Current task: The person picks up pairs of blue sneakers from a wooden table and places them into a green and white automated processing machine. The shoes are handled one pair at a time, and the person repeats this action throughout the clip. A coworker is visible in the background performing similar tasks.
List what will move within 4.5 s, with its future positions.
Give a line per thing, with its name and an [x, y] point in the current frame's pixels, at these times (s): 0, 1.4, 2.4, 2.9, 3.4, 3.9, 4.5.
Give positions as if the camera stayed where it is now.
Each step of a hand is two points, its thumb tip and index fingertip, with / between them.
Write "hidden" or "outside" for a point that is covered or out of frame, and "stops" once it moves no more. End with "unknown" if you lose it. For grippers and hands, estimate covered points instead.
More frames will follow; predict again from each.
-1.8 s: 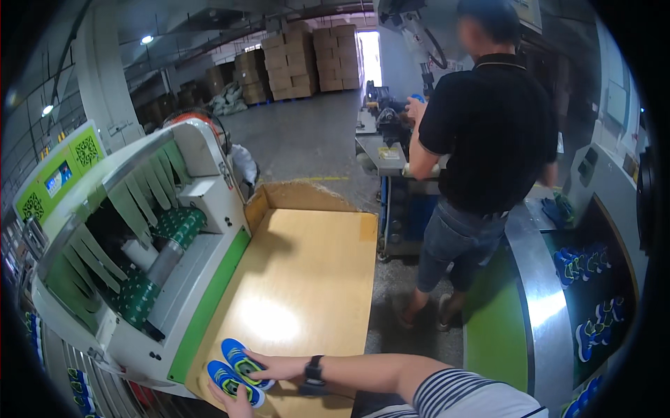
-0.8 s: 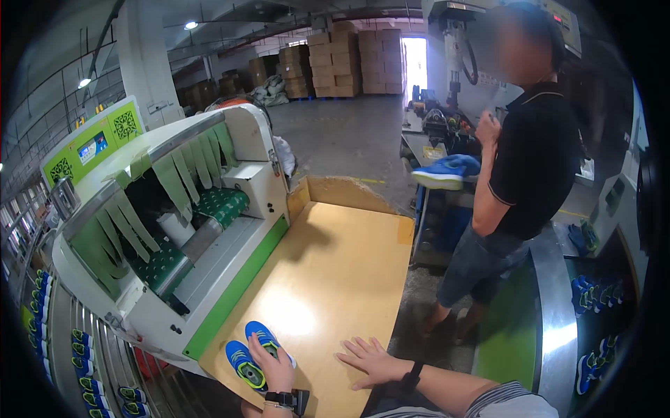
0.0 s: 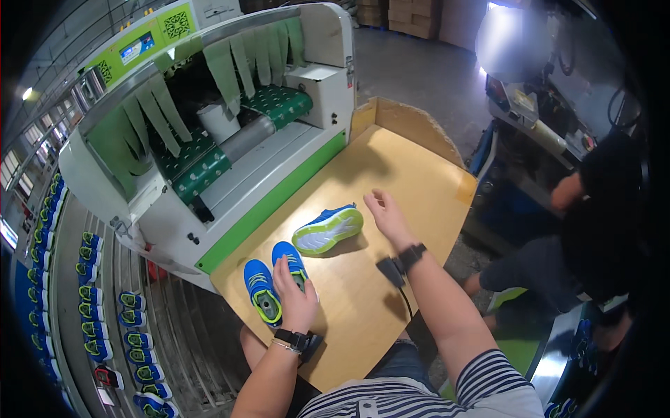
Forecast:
blue sneaker with green trim: [263, 293] [262, 274] [263, 286] [264, 291] [268, 294] [265, 290] [174, 155]
blue sneaker with green trim: [291, 270] [171, 144] [171, 144] [171, 144] [171, 144] hidden hidden
blue sneaker with green trim: hidden hidden [441, 174] [441, 174] [340, 181] [365, 248] [257, 95]
left hand: [306, 283]/[283, 258] [271, 297]/[245, 270] [268, 289]/[249, 276] [281, 303]/[244, 285] [290, 308]/[250, 290] [283, 302]/[250, 276] [190, 152]/[157, 140]
right hand: [358, 205]/[369, 197] [373, 333]/[367, 300] [355, 335]/[359, 302] [363, 318]/[369, 295] [358, 194]/[363, 186] [370, 282]/[386, 242] [263, 116]/[262, 82]

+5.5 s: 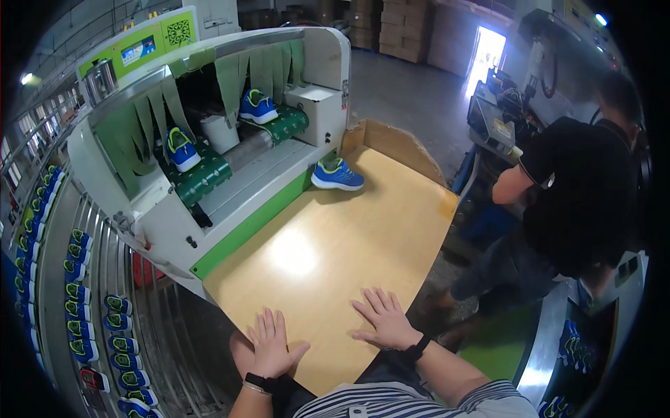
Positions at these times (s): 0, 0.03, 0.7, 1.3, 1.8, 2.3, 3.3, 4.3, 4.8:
blue sneaker with green trim: [337, 177] [337, 177] [330, 187] [275, 262] [265, 272] [267, 263] [258, 263] [200, 180] [173, 147]
blue sneaker with green trim: hidden hidden hidden hidden hidden hidden [300, 232] [292, 113] [253, 105]
left hand: [309, 347]/[276, 314] [309, 349]/[276, 316] [311, 357]/[285, 329] unknown
right hand: [352, 336]/[354, 301] [352, 336]/[354, 301] [321, 220]/[337, 191] [290, 277]/[276, 247] [332, 333]/[321, 310] [340, 340]/[329, 317] [326, 276]/[332, 249] [298, 128]/[314, 106] [313, 258]/[293, 217]

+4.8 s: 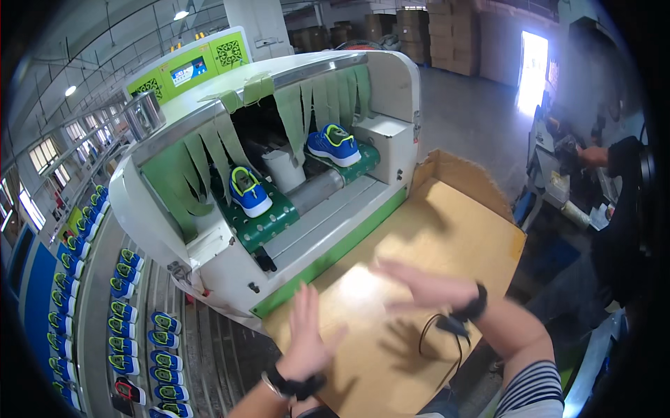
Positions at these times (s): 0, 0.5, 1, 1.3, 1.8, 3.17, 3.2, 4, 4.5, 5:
blue sneaker with green trim: hidden [430, 305] [430, 305] [430, 305] [430, 305] [313, 349] [316, 349] [346, 334] [355, 326] [354, 322]
blue sneaker with green trim: hidden hidden hidden hidden hidden hidden hidden [435, 236] [435, 236] [420, 254]
left hand: [345, 329]/[309, 290] [389, 383]/[362, 349] unknown
right hand: [388, 310]/[371, 267] [395, 397]/[396, 359] unknown

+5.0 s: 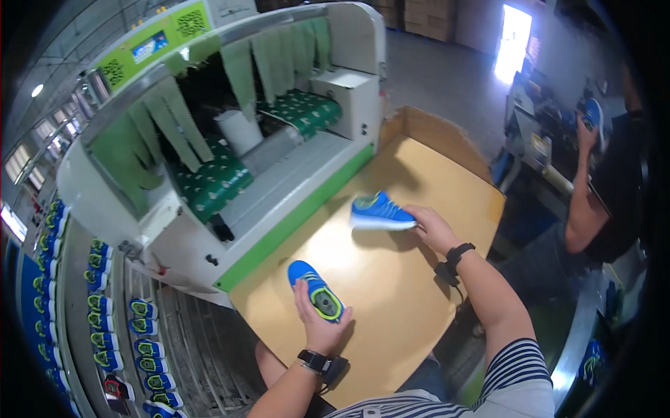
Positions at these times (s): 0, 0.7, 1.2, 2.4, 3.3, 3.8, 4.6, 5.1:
blue sneaker with green trim: [316, 293] [243, 216] [196, 150] [196, 150] [196, 150] [196, 150] hidden hidden
blue sneaker with green trim: [382, 213] [350, 184] [265, 98] [265, 98] [265, 98] hidden hidden hidden
left hand: [348, 310]/[303, 284] [253, 234]/[219, 191] [248, 179]/[200, 158] [353, 350]/[323, 318] [356, 340]/[332, 310] [353, 342]/[328, 312] [350, 347]/[322, 316] [349, 352]/[319, 321]
right hand: [412, 225]/[404, 208] [353, 196]/[370, 169] [313, 141]/[318, 106] [377, 215]/[380, 227] [379, 344]/[375, 310] [379, 345]/[374, 313] unknown

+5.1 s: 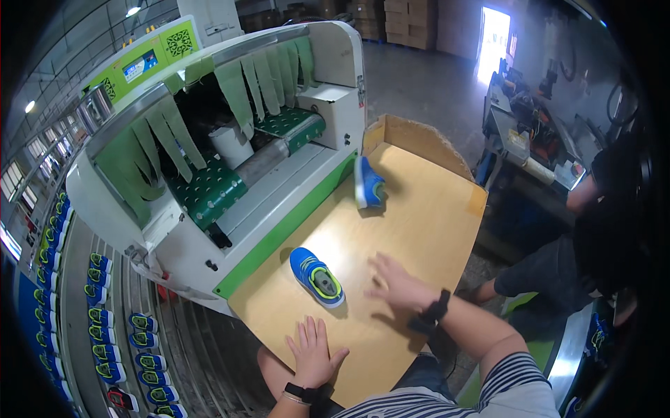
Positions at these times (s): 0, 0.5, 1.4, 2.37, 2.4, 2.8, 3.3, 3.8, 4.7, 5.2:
blue sneaker with green trim: [317, 277] [317, 277] [198, 169] [194, 162] [194, 162] [194, 162] [194, 162] [194, 162] hidden hidden
blue sneaker with green trim: [368, 184] [372, 187] [277, 113] [268, 110] [268, 110] [268, 110] [268, 110] [268, 110] hidden hidden
blue sneaker with green trim: hidden hidden hidden [429, 216] [429, 216] [429, 216] [429, 216] [406, 255] [306, 329] [306, 329]
left hand: [349, 352]/[318, 322] [344, 354]/[316, 320] [219, 174]/[175, 155] [359, 360]/[330, 324] stops
right hand: [365, 296]/[371, 259] [364, 198]/[390, 184] [283, 135]/[285, 99] [373, 360]/[364, 320] [373, 360]/[364, 320] [374, 360]/[364, 322] [378, 300]/[389, 261] [403, 267]/[416, 242] unknown

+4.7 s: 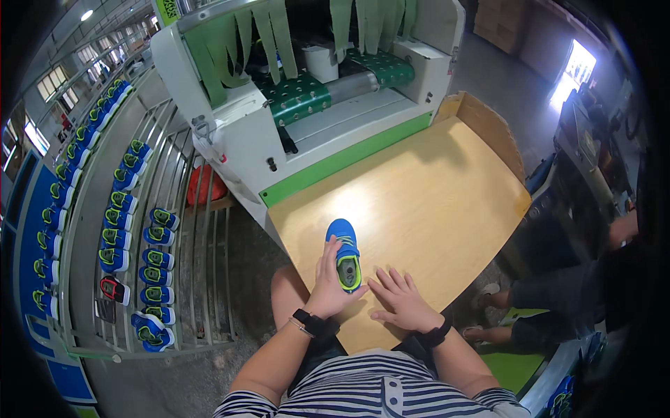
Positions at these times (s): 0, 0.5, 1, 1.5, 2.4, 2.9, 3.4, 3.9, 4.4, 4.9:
blue sneaker with green trim: [343, 254] [342, 255] [344, 257] [345, 256] [316, 229] stops
blue sneaker with green trim: hidden hidden [399, 150] [406, 165] [347, 215] [342, 208] [341, 216] [351, 220] stops
blue sneaker with green trim: hidden hidden hidden hidden hidden hidden [518, 167] [408, 181] [428, 228] [372, 207]
left hand: [366, 287]/[338, 242] [360, 290]/[333, 245] [361, 291]/[334, 246] [359, 295]/[335, 250] [347, 270]/[307, 229] [351, 224]/[339, 192] [343, 210]/[333, 196] [365, 239]/[348, 209] [366, 240]/[349, 210] [362, 236]/[345, 206]

